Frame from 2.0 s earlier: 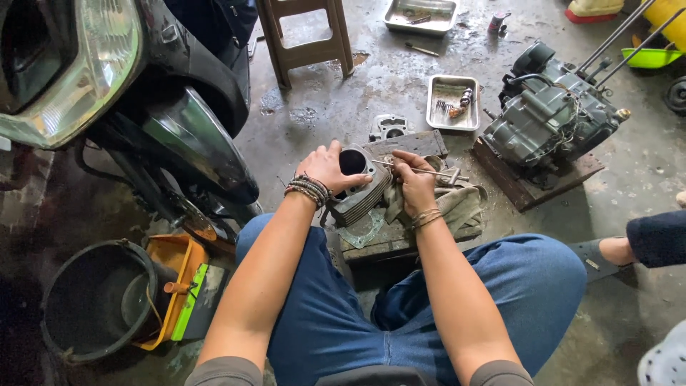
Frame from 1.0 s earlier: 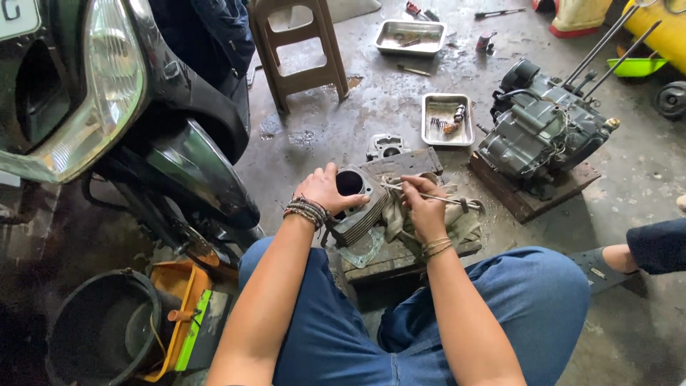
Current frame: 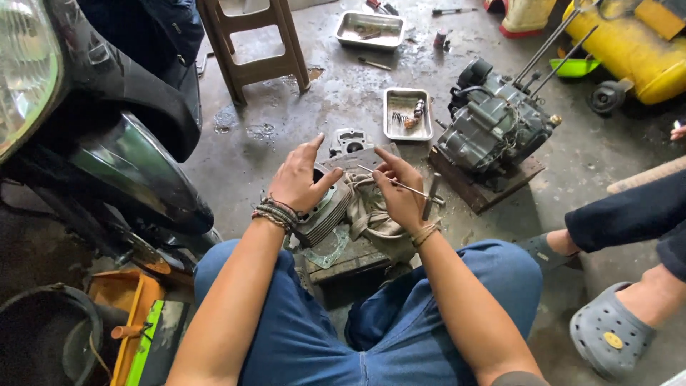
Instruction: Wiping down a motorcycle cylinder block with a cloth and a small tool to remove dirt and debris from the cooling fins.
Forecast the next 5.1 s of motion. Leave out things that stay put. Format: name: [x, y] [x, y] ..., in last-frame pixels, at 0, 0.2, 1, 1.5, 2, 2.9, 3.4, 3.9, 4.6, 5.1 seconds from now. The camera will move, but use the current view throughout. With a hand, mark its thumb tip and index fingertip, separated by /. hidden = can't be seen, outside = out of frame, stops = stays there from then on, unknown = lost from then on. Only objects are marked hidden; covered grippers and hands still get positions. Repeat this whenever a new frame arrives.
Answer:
dirty beige cloth: [377, 218] [377, 218] [377, 218] [377, 218] [377, 218] [410, 213] [412, 207] [407, 195] [393, 196] [405, 198]
metal T-handle wrench: [409, 189] [407, 186] [417, 177] [414, 177] [436, 151] [424, 148] [413, 150] [433, 131] [399, 154] [425, 149]
left hand: [342, 169]/[323, 134] [343, 172]/[325, 134] [340, 171]/[329, 151] [339, 171]/[328, 153] [344, 173]/[334, 152] [384, 216]/[390, 193] [404, 235]/[395, 212] [371, 176]/[369, 172] [368, 171]/[368, 165] [375, 178]/[380, 150]
right hand: [374, 174]/[377, 148] [376, 173]/[380, 142] [399, 196]/[385, 183] [398, 195]/[386, 181] [429, 166]/[417, 164] [409, 166]/[408, 171] [409, 172]/[408, 170] [432, 149]/[434, 131] [383, 174]/[383, 176] [416, 169]/[412, 167]

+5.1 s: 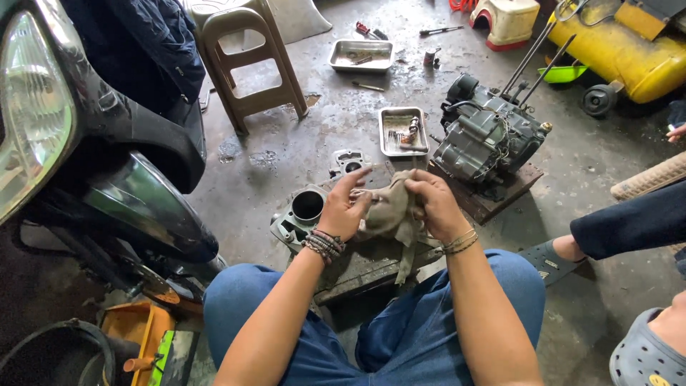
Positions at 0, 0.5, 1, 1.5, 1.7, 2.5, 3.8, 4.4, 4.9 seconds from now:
dirty beige cloth: [392, 213] [390, 208] [387, 216] [389, 215] [383, 213] [377, 221] [388, 215] [386, 219] [375, 218]
metal T-handle wrench: [414, 163] [426, 156] [437, 151] [412, 166] [410, 166] [403, 172] [405, 177] [398, 180] [396, 177]
left hand: [369, 195]/[371, 166] [360, 182]/[363, 183] [377, 208]/[384, 197] [385, 203]/[392, 204] [379, 203]/[385, 207] [372, 200]/[383, 203] [388, 210]/[392, 211] [382, 208]/[388, 210] [370, 204]/[378, 212]
right hand: [407, 183]/[403, 181] [418, 176]/[415, 179] [409, 169]/[414, 169] [393, 178]/[396, 184] [389, 177]/[388, 184] [393, 178]/[389, 191] [395, 177]/[395, 197] [390, 186]/[386, 196] [374, 189]/[377, 195]

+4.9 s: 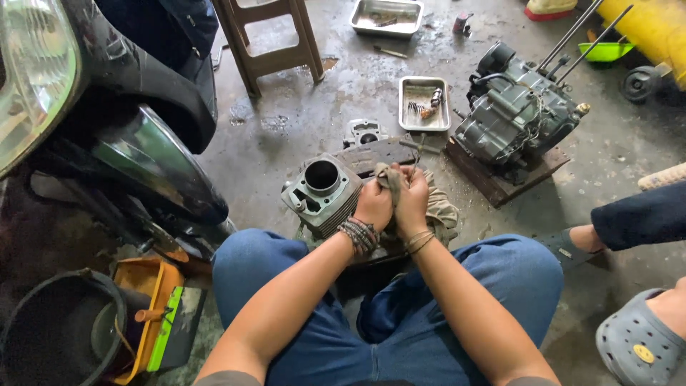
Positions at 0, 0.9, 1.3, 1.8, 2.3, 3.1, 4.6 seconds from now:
dirty beige cloth: [392, 195] [384, 199] [388, 191] [388, 190] [402, 188] [398, 195] [422, 207]
metal T-handle wrench: [418, 153] [414, 149] [413, 146] [419, 147] [449, 136] [434, 139] [368, 170]
left hand: [388, 181]/[396, 190] [363, 161]/[372, 166] [381, 166]/[392, 168] [358, 140]/[389, 155] [383, 153]/[366, 129] [340, 170]/[316, 144] [339, 193]/[329, 158]
right hand: [393, 165]/[396, 171] [408, 161]/[422, 156] [396, 167]/[402, 160] [397, 164]/[402, 171] [432, 150]/[433, 164] [415, 150]/[415, 159] [361, 196]/[367, 192]

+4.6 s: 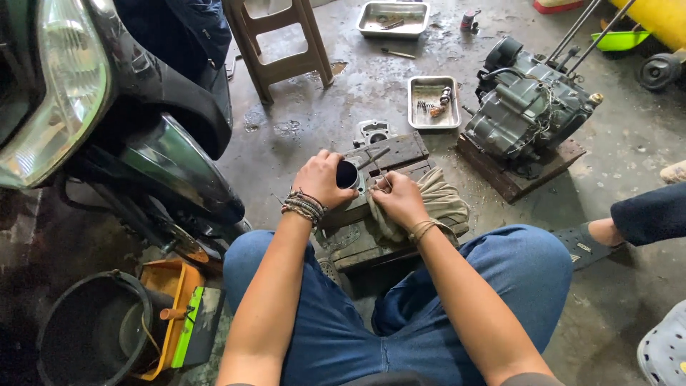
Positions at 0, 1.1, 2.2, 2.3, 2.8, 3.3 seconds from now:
metal T-handle wrench: [378, 169] [389, 162] [411, 228] [410, 226] [436, 216] [420, 224]
right hand: [373, 195]/[378, 192] [373, 177]/[386, 177] [384, 198]/[373, 193] [383, 197]/[372, 192] [397, 196]/[384, 196] [394, 199]/[381, 197]

